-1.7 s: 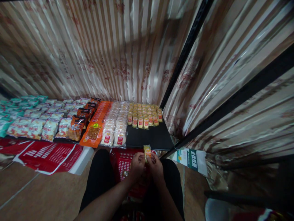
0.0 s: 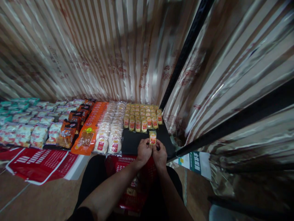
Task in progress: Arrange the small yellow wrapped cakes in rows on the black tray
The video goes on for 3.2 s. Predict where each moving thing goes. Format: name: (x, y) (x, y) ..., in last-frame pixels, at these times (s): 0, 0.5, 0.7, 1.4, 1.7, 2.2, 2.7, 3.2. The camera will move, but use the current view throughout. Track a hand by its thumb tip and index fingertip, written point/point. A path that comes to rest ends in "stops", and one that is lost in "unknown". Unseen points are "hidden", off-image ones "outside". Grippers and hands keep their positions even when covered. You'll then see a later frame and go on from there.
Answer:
small yellow wrapped cake: (153, 138) (154, 133) (153, 132) (152, 128) stops
left hand: (149, 146)/(151, 140) (150, 141)/(153, 136) (151, 139)/(152, 134) (152, 134)/(152, 130) (152, 134)/(152, 130) (151, 134)/(153, 130) (150, 136)/(151, 131) (148, 146)/(151, 146)
right hand: (154, 144)/(155, 140) (155, 139)/(156, 136) (155, 137)/(155, 133) (154, 134)/(154, 129) (153, 133)/(153, 128) (153, 134)/(153, 126) (153, 135)/(153, 128) (149, 145)/(147, 140)

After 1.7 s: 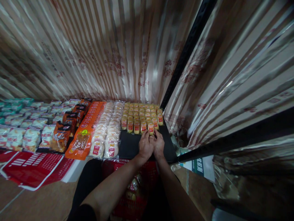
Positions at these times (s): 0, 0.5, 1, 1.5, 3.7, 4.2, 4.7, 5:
left hand: (151, 136)/(151, 132) (151, 137)/(152, 132) (149, 138)/(151, 133) (147, 150)/(151, 150) unknown
right hand: (152, 136)/(153, 129) (152, 136)/(153, 128) (152, 138)/(153, 130) (148, 150)/(146, 143) unknown

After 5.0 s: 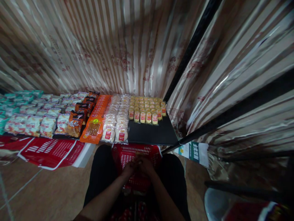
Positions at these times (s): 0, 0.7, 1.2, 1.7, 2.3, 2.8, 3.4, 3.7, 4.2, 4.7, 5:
small yellow wrapped cake: hidden (143, 162) (143, 160) (144, 158) (148, 159) (149, 159) (148, 158) stops
left hand: (138, 165)/(137, 169) (142, 167)/(137, 166) (141, 167)/(137, 166) (142, 166)/(139, 164) (144, 164)/(148, 164) (146, 164)/(149, 163) (146, 163)/(149, 162) (145, 162)/(149, 162) (147, 163)/(150, 163) (146, 168)/(150, 163) (144, 166)/(149, 162)
right hand: (141, 163)/(136, 161) (144, 158)/(140, 156) (144, 155)/(144, 150) (148, 151)/(146, 149) (150, 149)/(148, 152) (150, 149)/(148, 150) (153, 149)/(145, 151) (152, 150)/(147, 151) (150, 150)/(148, 148) stops

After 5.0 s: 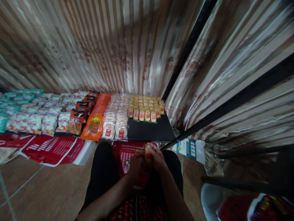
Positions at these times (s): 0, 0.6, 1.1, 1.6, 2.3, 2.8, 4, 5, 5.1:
small yellow wrapped cake: (148, 152) (146, 148) (144, 143) (150, 138) (158, 130) (162, 125) (162, 116) (159, 116) (159, 116)
left hand: (143, 161)/(147, 157) (144, 153)/(145, 151) (143, 148)/(143, 146) (148, 143)/(149, 141) (154, 135)/(155, 133) (158, 129)/(159, 126) (158, 123)/(160, 118) stops
right hand: (148, 145)/(147, 144) (146, 143)/(146, 141) (146, 144)/(145, 142) (151, 140)/(151, 137) (159, 133)/(159, 130) (162, 128)/(163, 125) (163, 118)/(163, 115) stops

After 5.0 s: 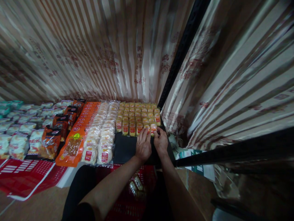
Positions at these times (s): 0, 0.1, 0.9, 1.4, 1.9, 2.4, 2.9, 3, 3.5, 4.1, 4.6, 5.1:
left hand: (149, 141)/(152, 132) (149, 141)/(151, 132) (137, 114)/(137, 106) (135, 113)/(134, 107) unknown
right hand: (156, 131)/(156, 128) (156, 131)/(156, 128) (142, 114)/(142, 108) (137, 112)/(137, 108) (137, 113)/(137, 108) (134, 112)/(136, 107) (134, 112)/(135, 108) (134, 112)/(136, 108) (144, 111)/(145, 107) (149, 109)/(151, 106) (149, 113)/(149, 109) (150, 113)/(148, 110)

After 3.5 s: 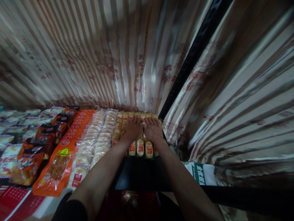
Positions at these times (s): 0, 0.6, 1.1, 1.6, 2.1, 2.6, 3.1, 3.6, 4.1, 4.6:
left hand: (142, 124)/(140, 119) (148, 125)/(146, 119) (149, 126)/(148, 119) (148, 126)/(147, 119) (146, 123)/(145, 117) (145, 122)/(144, 117) (136, 119)/(133, 115) (132, 117)/(127, 112) (139, 118)/(138, 112) (143, 119)/(141, 114)
right hand: (144, 123)/(146, 118) (150, 121)/(152, 117) (151, 125)/(150, 120) (151, 125)/(149, 121) (149, 120)/(150, 116) (147, 120)/(148, 116) (142, 120)/(143, 116) stops

